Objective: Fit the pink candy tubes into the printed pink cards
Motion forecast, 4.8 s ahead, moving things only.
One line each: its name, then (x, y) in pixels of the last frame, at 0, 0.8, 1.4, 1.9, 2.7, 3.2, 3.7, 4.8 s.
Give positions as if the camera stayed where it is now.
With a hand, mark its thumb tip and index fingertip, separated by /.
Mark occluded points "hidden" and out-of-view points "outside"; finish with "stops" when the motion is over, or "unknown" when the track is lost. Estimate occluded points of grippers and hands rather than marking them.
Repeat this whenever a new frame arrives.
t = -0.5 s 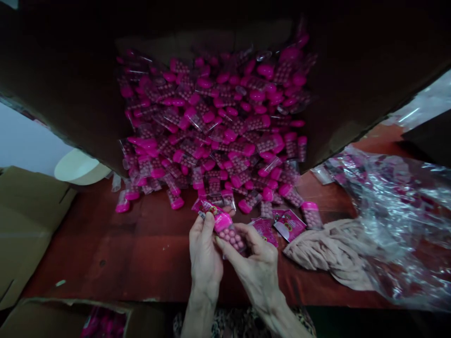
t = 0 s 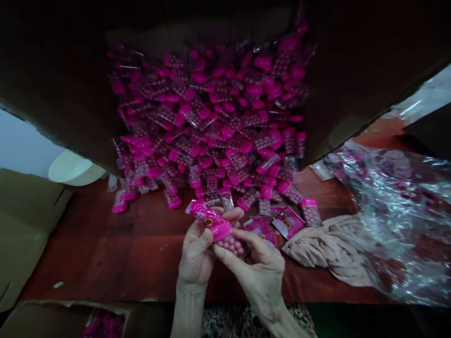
printed pink card sleeve: (202, 214) (210, 220) (206, 225) (205, 231) (212, 214) (208, 216) (204, 223) (203, 226)
pink-capped candy tube: (228, 238) (232, 242) (231, 242) (231, 249) (227, 239) (226, 237) (222, 236) (223, 239)
left hand: (211, 226)/(217, 211) (226, 231)/(235, 226) (215, 232)/(226, 224) unknown
right hand: (218, 245)/(226, 234) (223, 247)/(229, 237) (227, 249)/(227, 230) (222, 256)/(220, 229) (227, 240)/(223, 231) (229, 242)/(224, 232) (227, 242)/(221, 220) (221, 246)/(220, 217)

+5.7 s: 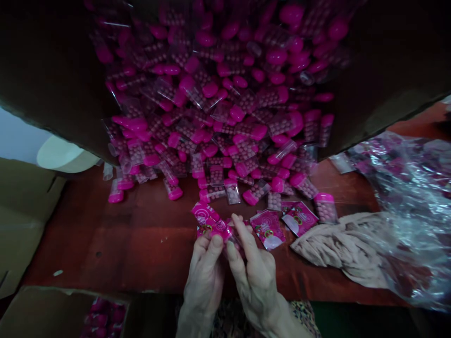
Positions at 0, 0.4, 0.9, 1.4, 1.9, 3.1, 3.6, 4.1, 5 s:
printed pink card sleeve: (211, 223) (207, 214) (203, 218) (206, 221) (209, 225) (207, 233) hidden hidden hidden
pink-capped candy tube: (227, 237) (223, 238) (218, 244) (219, 240) (218, 238) (217, 242) hidden hidden hidden
left hand: (220, 232)/(223, 234) (209, 229)/(215, 230) (200, 229)/(211, 232) (210, 234)/(214, 236) (210, 231)/(216, 230) (211, 240)/(213, 233) unknown

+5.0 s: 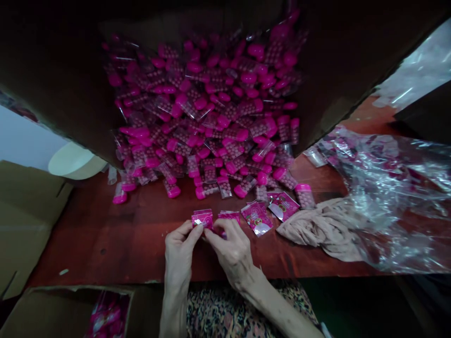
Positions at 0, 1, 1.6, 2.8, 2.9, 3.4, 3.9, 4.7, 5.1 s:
printed pink card sleeve: (202, 220) (200, 216) (197, 203) (211, 196) (213, 197) (211, 200) (208, 196) (211, 198) (207, 199)
pink-capped candy tube: (245, 187) (245, 187) (233, 207) (227, 220) (228, 219) (228, 221) (226, 222) (230, 222) (226, 223)
left hand: (200, 225)/(202, 223) (201, 213)/(198, 212) (191, 196)/(192, 196) (221, 203)/(218, 200) (223, 204)/(219, 201) (225, 207)/(221, 203) (218, 203)/(218, 197) (226, 203)/(237, 206) (219, 202)/(230, 203)
right hand: (210, 232)/(206, 227) (229, 218)/(221, 212) (232, 206)/(228, 208) (226, 217)/(221, 223) (228, 215)/(223, 221) (226, 220)/(220, 221) (225, 226)/(219, 222) stops

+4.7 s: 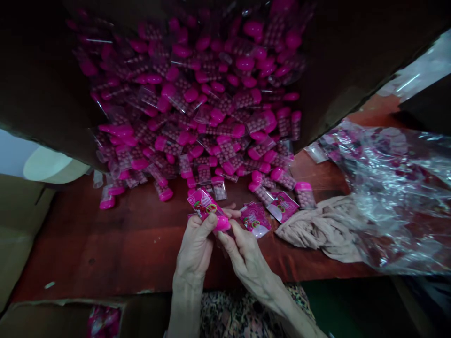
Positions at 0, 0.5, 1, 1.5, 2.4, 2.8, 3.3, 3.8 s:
printed pink card sleeve: (204, 205) (199, 208) (192, 205) (207, 213) (206, 227) (208, 226) (199, 225) (200, 222)
pink-capped candy tube: (225, 229) (221, 231) (226, 223) (226, 216) (225, 216) (225, 216) (228, 218) (232, 229)
left hand: (220, 213)/(232, 216) (212, 211)/(224, 211) (200, 207)/(206, 208) (210, 219)/(216, 222) (192, 214)/(196, 219) (203, 218)/(203, 222) (190, 218)/(188, 222) (187, 213)/(190, 217)
right hand: (224, 234)/(217, 224) (222, 237)/(216, 228) (227, 226)/(225, 217) (221, 219)/(212, 222) (218, 231)/(215, 222) (226, 225)/(216, 216) (236, 217)/(240, 211) (231, 238)/(239, 243)

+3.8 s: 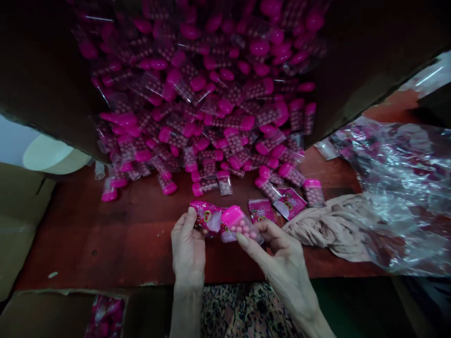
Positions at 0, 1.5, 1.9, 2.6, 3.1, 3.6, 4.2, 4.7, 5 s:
printed pink card sleeve: (206, 217) (210, 205) (207, 204) (215, 201) (220, 200) (212, 197) (204, 199) (192, 221) hidden
pink-capped candy tube: (240, 224) (235, 230) (236, 225) (237, 227) (237, 224) (229, 219) (219, 221) (207, 234) hidden
left hand: (194, 207)/(196, 211) (215, 206)/(226, 211) (224, 210)/(229, 203) (233, 213)/(242, 213) (228, 211)/(238, 211) (216, 207)/(227, 204) (205, 211)/(223, 207) (190, 233)/(212, 229) unknown
right hand: (240, 234)/(247, 239) (234, 239)/(229, 227) (235, 235)/(233, 223) (235, 238)/(231, 228) (236, 233)/(233, 222) (225, 227)/(221, 222) (221, 232)/(214, 227) (209, 240)/(209, 248) (319, 243)/(317, 231)

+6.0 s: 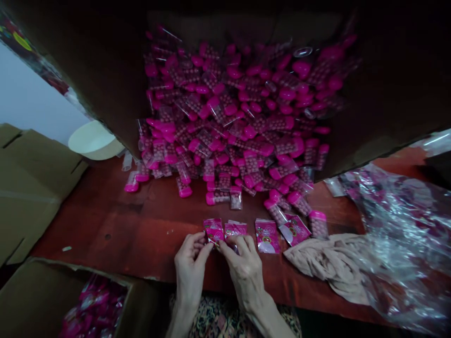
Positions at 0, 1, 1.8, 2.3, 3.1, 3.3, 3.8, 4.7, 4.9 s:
printed pink card sleeve: (214, 231) (221, 225) (225, 220) (224, 208) (228, 202) (236, 200) (248, 204) (248, 212) (248, 207)
pink-capped candy tube: (281, 201) (281, 201) (284, 198) (247, 228) (243, 231) (252, 230) (257, 233) (254, 239) (254, 237)
left hand: (209, 241)/(207, 235) (223, 221)/(220, 222) (221, 204)/(216, 208) (220, 196)/(219, 202) (245, 205)/(242, 203) (246, 209)/(250, 206) (262, 217)/(269, 222) (250, 223)/(258, 224) (249, 221)/(263, 224)
right hand: (223, 243)/(216, 243) (235, 232)/(230, 247) (281, 198)/(279, 195) (257, 243)/(247, 231) (256, 246)/(249, 230) (261, 243)/(255, 228) (262, 243)/(255, 227) (263, 246)/(252, 220) (259, 239)/(246, 227)

